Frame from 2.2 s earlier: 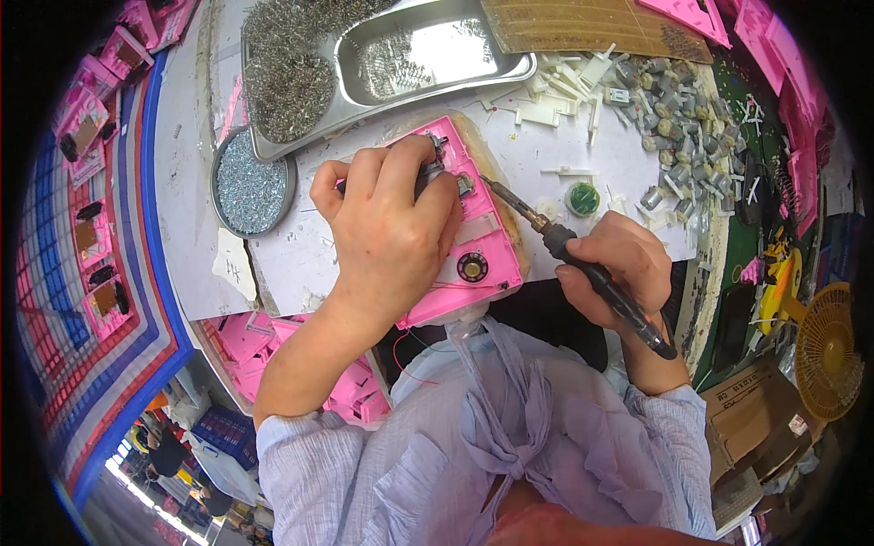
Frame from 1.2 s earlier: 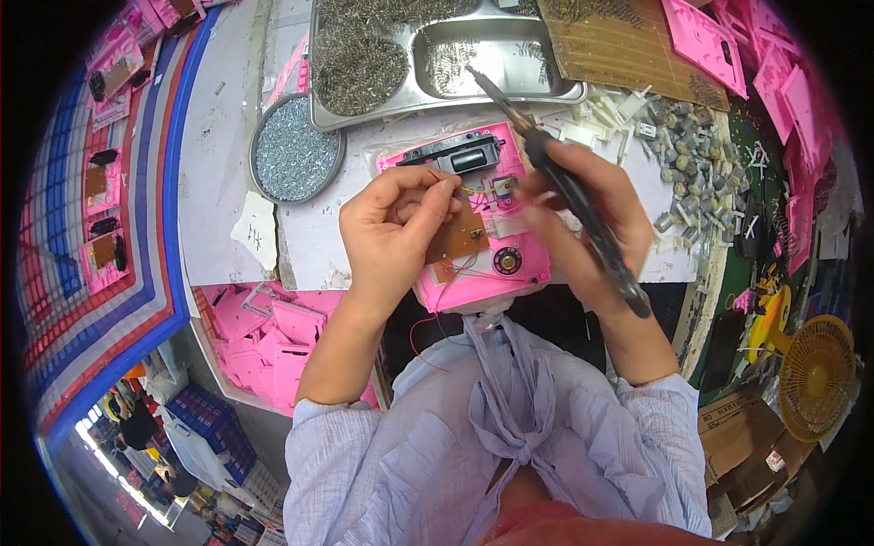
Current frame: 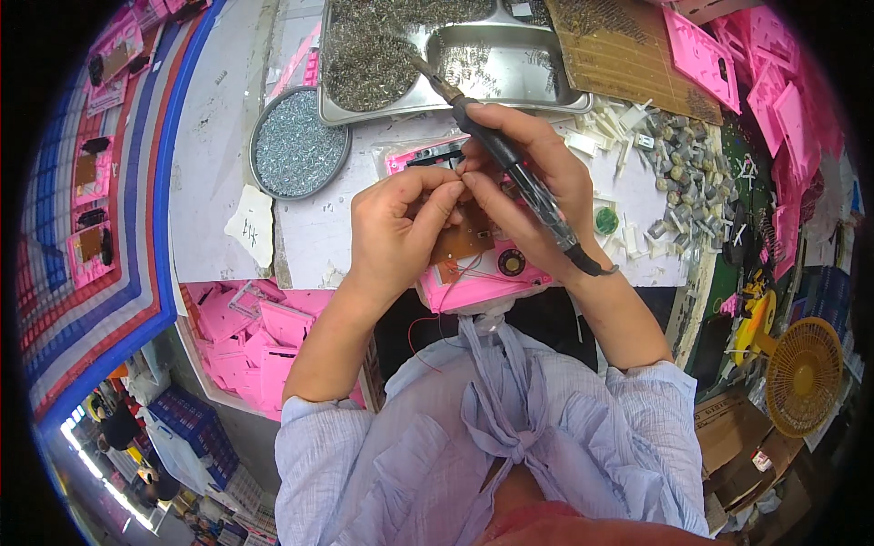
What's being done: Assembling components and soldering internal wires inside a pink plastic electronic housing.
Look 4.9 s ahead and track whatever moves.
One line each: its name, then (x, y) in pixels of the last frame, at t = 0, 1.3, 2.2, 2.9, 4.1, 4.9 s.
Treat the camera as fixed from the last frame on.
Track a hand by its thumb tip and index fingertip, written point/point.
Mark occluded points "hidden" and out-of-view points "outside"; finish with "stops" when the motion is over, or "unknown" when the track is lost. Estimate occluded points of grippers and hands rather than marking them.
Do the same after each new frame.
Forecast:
black soldering iron: (508, 161) (558, 186) (520, 180) (578, 218) (571, 259) (562, 247)
left hand: (455, 186)/(456, 182) (443, 191)/(435, 189) (456, 192)/(447, 188) stops
right hand: (474, 175)/(471, 117) (516, 188)/(517, 136) (491, 182)/(479, 130) (546, 214)/(547, 176) (551, 249)/(542, 238) (545, 239)/(534, 223)

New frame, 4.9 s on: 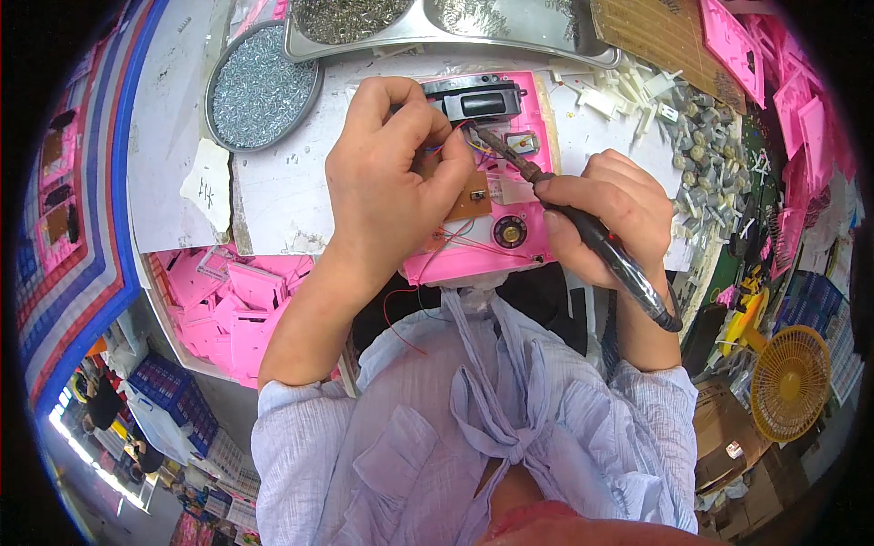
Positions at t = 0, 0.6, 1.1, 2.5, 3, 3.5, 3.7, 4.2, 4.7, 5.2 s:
black soldering iron: (576, 221) (575, 222) (591, 233) (601, 198) (653, 215) (658, 268) (631, 290) (622, 287) (633, 289) (643, 282)
pink housing with electronics: (481, 184) (481, 184) (481, 184) (475, 170) (466, 167) stops
thin red wire: (460, 124) (459, 125) (460, 125) hidden (442, 135) stops
left hand: (452, 135)/(440, 135) (453, 134)/(439, 136) (453, 134)/(438, 136) (502, 187)/(499, 176) (504, 181)/(506, 170) (488, 203)/(500, 189) (495, 218)/(503, 206) (494, 218)/(500, 208) (491, 216)/(500, 206) (493, 216)/(509, 206)
right hand: (554, 208)/(546, 188) (546, 208)/(544, 185) (563, 224)/(568, 203) (564, 201)/(583, 151) (621, 204)/(648, 164) (626, 263)/(645, 232) (605, 288)/(620, 264) (587, 280)/(599, 260) (605, 283)/(618, 261) (620, 280)/(637, 254)

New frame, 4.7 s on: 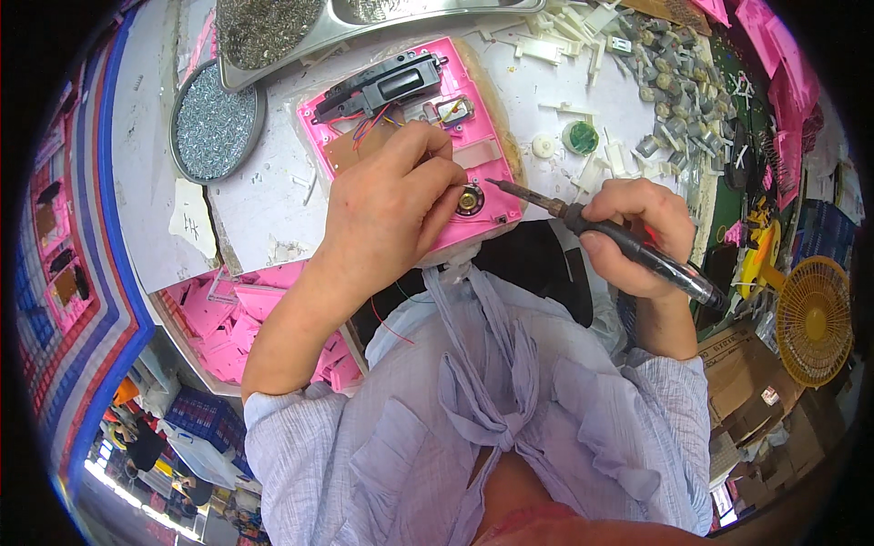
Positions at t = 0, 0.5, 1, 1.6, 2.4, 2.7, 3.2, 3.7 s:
black soldering iron: (612, 236) (622, 226) (603, 237) (598, 234) (630, 228) (679, 226) (806, 289) hidden
left hand: (450, 189)/(454, 177) (452, 189)/(463, 175) (455, 193)/(466, 182) (446, 202)/(465, 183) (454, 217)/(478, 196) (461, 214)/(470, 192) (383, 198)/(377, 168) (402, 210)/(404, 184)
right hand: (580, 235)/(588, 208) (596, 229)/(609, 198) (569, 240)/(577, 214) (571, 242)/(577, 213) (603, 228)/(614, 201) (667, 225)/(680, 198) (812, 264)/(812, 265) (696, 209)/(698, 186)

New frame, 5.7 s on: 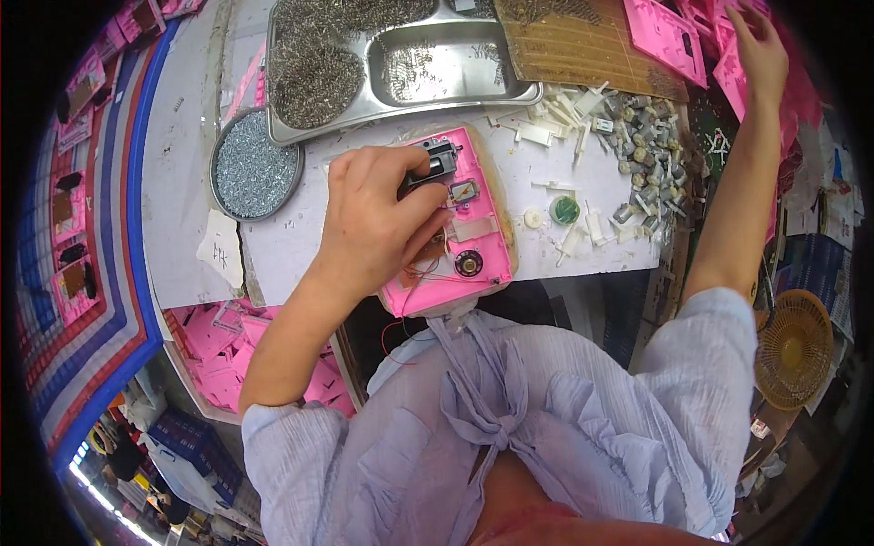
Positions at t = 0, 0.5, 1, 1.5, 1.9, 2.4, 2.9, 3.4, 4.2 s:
pink plastic cover: (665, 38) (665, 38) (665, 38) (665, 31) (658, 27) (540, 184) (402, 212) (425, 230) (422, 229)
left hand: (437, 221)/(437, 196) (437, 211)/(431, 195) (455, 184)/(446, 169) (453, 166)/(455, 129) (420, 157)/(415, 128) (471, 306)/(505, 241) (380, 229)/(314, 162) (404, 254)/(349, 194) (400, 282)/(367, 235)

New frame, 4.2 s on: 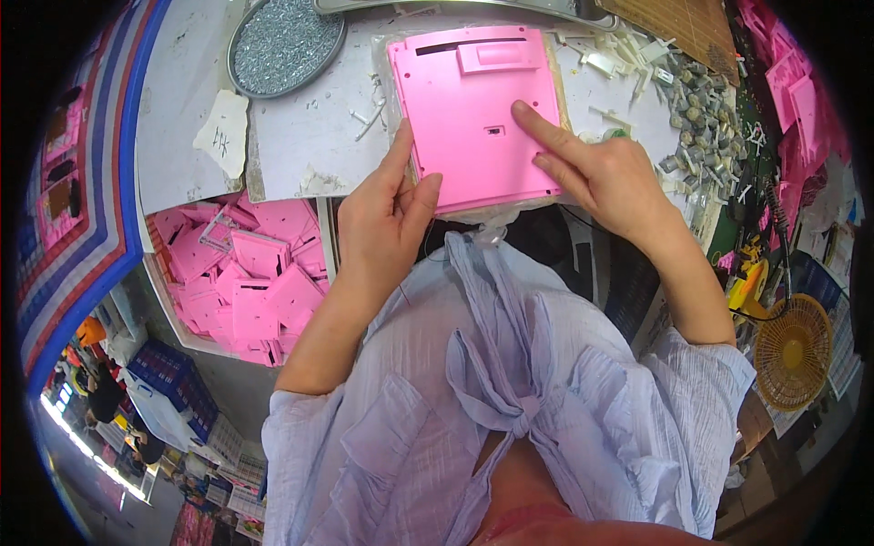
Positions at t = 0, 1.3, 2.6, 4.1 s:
left hand: (434, 181)/(407, 123) (403, 76)/(392, 82) (274, 58)/(270, 67) (273, 67)/(256, 60)
right hand: (550, 157)/(518, 109) outside (262, 15)/(271, 7) (537, 121)/(534, 93)

